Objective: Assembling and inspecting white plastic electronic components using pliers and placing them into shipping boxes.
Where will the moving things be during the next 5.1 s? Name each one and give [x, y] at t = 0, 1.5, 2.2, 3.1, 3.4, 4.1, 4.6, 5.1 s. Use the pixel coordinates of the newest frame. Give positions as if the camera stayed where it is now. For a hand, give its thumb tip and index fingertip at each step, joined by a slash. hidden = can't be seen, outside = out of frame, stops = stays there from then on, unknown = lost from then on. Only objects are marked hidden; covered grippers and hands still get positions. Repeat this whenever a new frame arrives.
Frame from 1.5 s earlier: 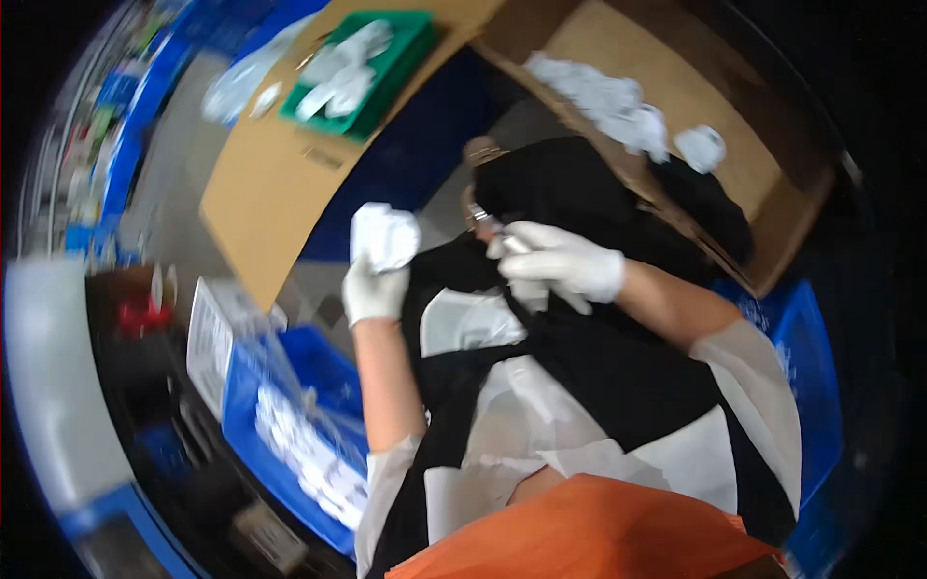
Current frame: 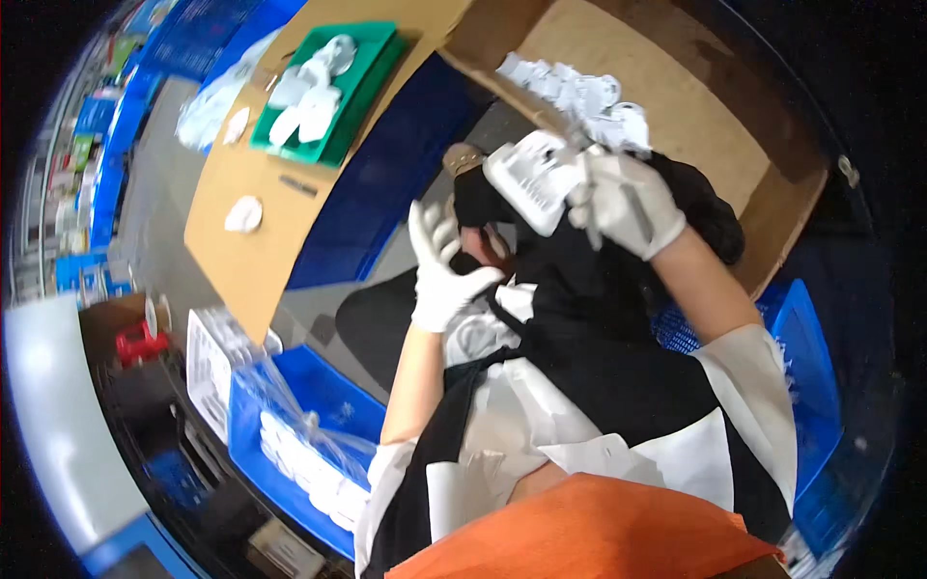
white-handled cutting pliers: [585, 162] [438, 329] [451, 300] [501, 256] [498, 260] [493, 239] [582, 159] [649, 102]
white molded plastic housing: [535, 178] [362, 383] [348, 358] [310, 343] [362, 258] hidden hidden hidden
left hand: [483, 259]/[429, 209] [412, 414]/[368, 280] [380, 345]/[358, 268] [291, 359]/[329, 255] [348, 249]/[367, 232] [410, 248]/[413, 250] [437, 260]/[430, 258] [446, 265]/[437, 259]
right hand: [604, 160]/[570, 159] [487, 322]/[453, 303] [488, 306]/[472, 294] [515, 222]/[488, 264] [511, 220]/[481, 262] [505, 248]/[478, 248] [605, 141]/[608, 125] [638, 133]/[659, 104]

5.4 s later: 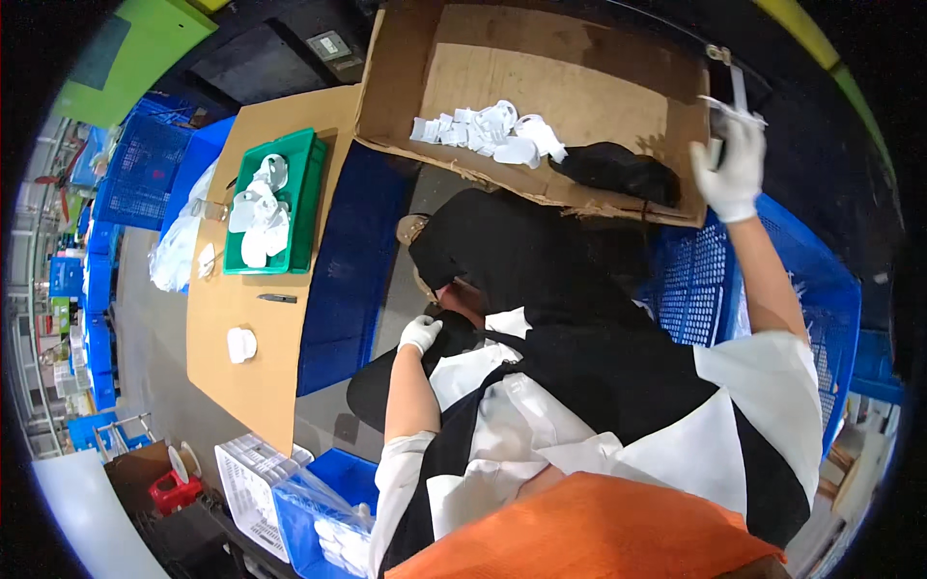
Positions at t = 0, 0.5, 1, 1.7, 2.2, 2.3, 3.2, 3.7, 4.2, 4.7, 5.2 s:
white-handled cutting pliers: [718, 133] [796, 175] [521, 138] [549, 111] [449, 202] [430, 234] [456, 338] [460, 344] stops
white molded plastic housing: [539, 136] [539, 136] [542, 138] [548, 140] [444, 264] [427, 294] [379, 384] [384, 380] [386, 380] [386, 382] [394, 378]
left hand: [443, 322]/[433, 321] [440, 309]/[435, 307] [436, 313]/[430, 313] [443, 312]/[435, 312] [423, 295]/[411, 260] [420, 316]/[399, 261] [398, 407]/[336, 332] [430, 399]/[344, 334] [424, 397]/[350, 331] [420, 404]/[352, 333] [423, 395]/[359, 331]
right hand: [706, 139]/[730, 108] [769, 168]/[775, 180] [534, 155]/[525, 130] [554, 130]/[554, 116] [471, 239]/[451, 238] [441, 263]/[422, 259] [501, 321]/[449, 313] [495, 326]/[450, 321] [492, 331]/[451, 322] [491, 332]/[453, 324] [484, 337]/[458, 321]

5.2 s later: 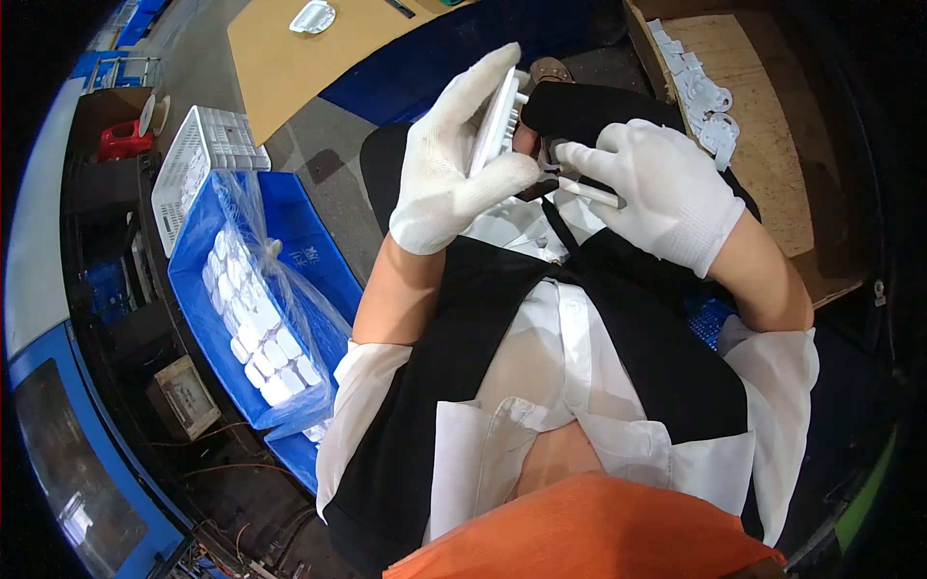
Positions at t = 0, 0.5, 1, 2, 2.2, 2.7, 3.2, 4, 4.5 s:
white-handled cutting pliers: [558, 174] [551, 169] [574, 124] [580, 105] [596, 103] [618, 113] [730, 96] [767, 86] [595, 79]
white molded plastic housing: [500, 123] [499, 121] [442, 99] [459, 90] [465, 78] outside hidden hidden hidden
white molded plastic housing: hidden hidden hidden hidden hidden hidden [709, 122] [713, 70] [503, 127]
left hand: [531, 165]/[507, 55] [528, 154]/[505, 57] [428, 98]/[432, 24] [402, 67]/[445, 65] [414, 63]/[455, 56] outside [466, 114]/[480, 121] [528, 112]/[536, 99] [524, 192]/[482, 40]
right hand: [588, 189]/[577, 153] [592, 181]/[574, 155] [600, 159]/[576, 119] [585, 156]/[576, 121] [596, 153]/[590, 122] [614, 151]/[613, 131] [710, 108]/[722, 105] [747, 88]/[742, 89] [601, 136]/[570, 118]

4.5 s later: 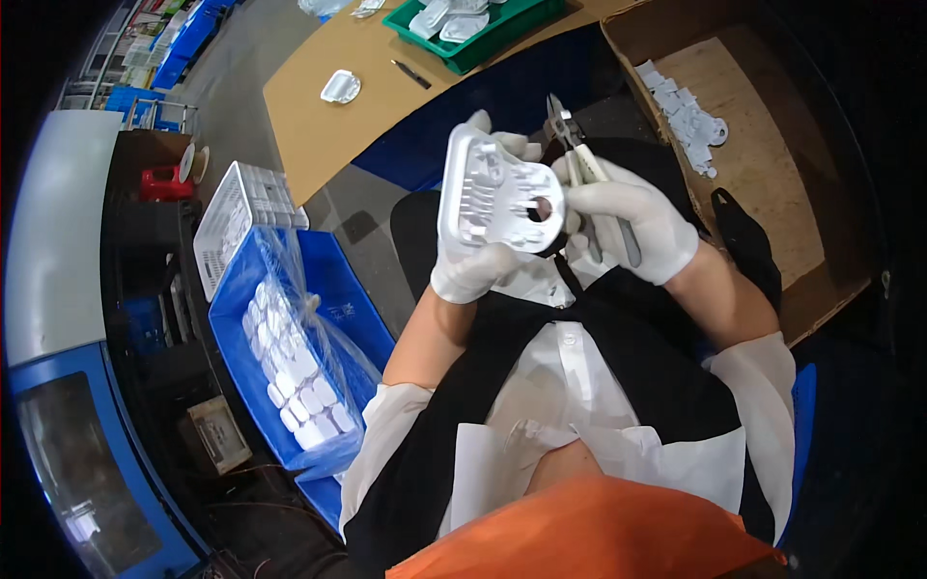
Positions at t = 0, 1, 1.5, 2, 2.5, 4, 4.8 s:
white-handled cutting pliers: [574, 142] [568, 226] [562, 228] [568, 233] [567, 226] [867, 292] [755, 145]
white molded plastic housing: [500, 195] [483, 211] [481, 213] [491, 216] [497, 208] [519, 128] hidden
left hand: [509, 250]/[478, 120] [482, 294]/[473, 136] [490, 296]/[472, 141] [513, 287]/[478, 144] [505, 266]/[484, 141] [465, 98]/[532, 104] [488, 147]/[503, 159]
right hand: [582, 193]/[559, 180] [637, 239]/[604, 201] [639, 242]/[607, 209] [648, 244]/[618, 220] [632, 233]/[606, 216] [843, 302]/[862, 297] [757, 167]/[763, 156]

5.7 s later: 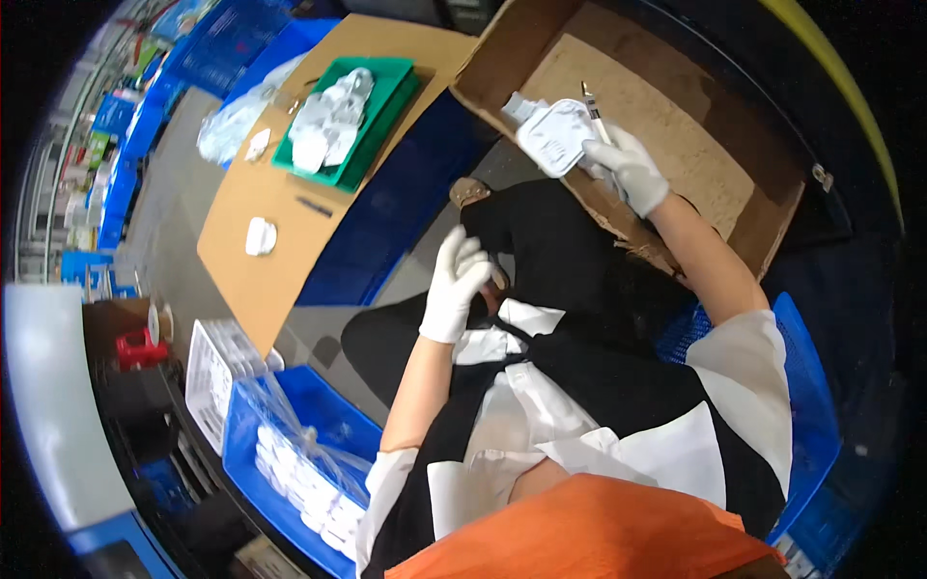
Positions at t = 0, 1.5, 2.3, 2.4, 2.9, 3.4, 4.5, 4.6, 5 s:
white-handled cutting pliers: [595, 116] [470, 336] [465, 339] [465, 338] [468, 319] [464, 279] [621, 217] [602, 218] [485, 143]
white molded plastic housing: [558, 138] [405, 368] [410, 350] [409, 351] [415, 324] [384, 310] hidden hidden hidden
left hand: [481, 263]/[458, 233] [454, 465]/[358, 306] [450, 413]/[371, 298] [449, 416]/[372, 296] [460, 379]/[384, 277] [362, 342]/[379, 269] [400, 266]/[412, 272] [400, 266]/[410, 271] [438, 275]/[428, 278]
right hand: [582, 147]/[575, 128] [507, 323]/[474, 306] [504, 329]/[481, 311] [504, 330]/[483, 311] [505, 316]/[487, 299] [488, 314]/[467, 289] [610, 241]/[613, 222] [592, 241]/[596, 225] [481, 155]/[490, 167]

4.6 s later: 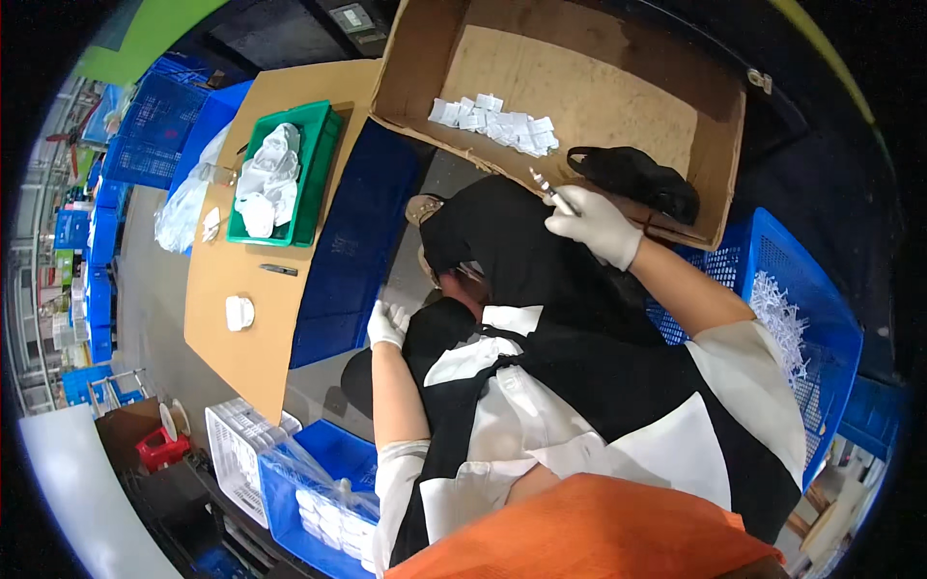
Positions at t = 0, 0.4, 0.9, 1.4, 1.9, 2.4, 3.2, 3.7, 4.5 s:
white-handled cutting pliers: [553, 195] [417, 159] [348, 73] [327, 95] stops
bunch of small white plastic pieces: [495, 124] [495, 124] [495, 124] [495, 124] [495, 124] [492, 131] [471, 132] [480, 128] [454, 103]
green plastic tray: [284, 174] [284, 174] [288, 182] [286, 194] stops
left hand: [378, 300]/[389, 301] [416, 297]/[409, 303] [314, 226]/[295, 220] [299, 251]/[285, 245] [448, 128]/[435, 98] [475, 133]/[458, 108] [460, 126]/[448, 124] [478, 125]/[479, 127] [430, 101]/[456, 97]
right hand: [550, 223]/[550, 204] [414, 173]/[428, 181] [336, 90]/[355, 86] [339, 78]/[340, 73] [537, 160]/[536, 129] [527, 157]/[512, 138] [491, 131]/[482, 123] [484, 134]/[487, 122] [471, 106]/[475, 98]

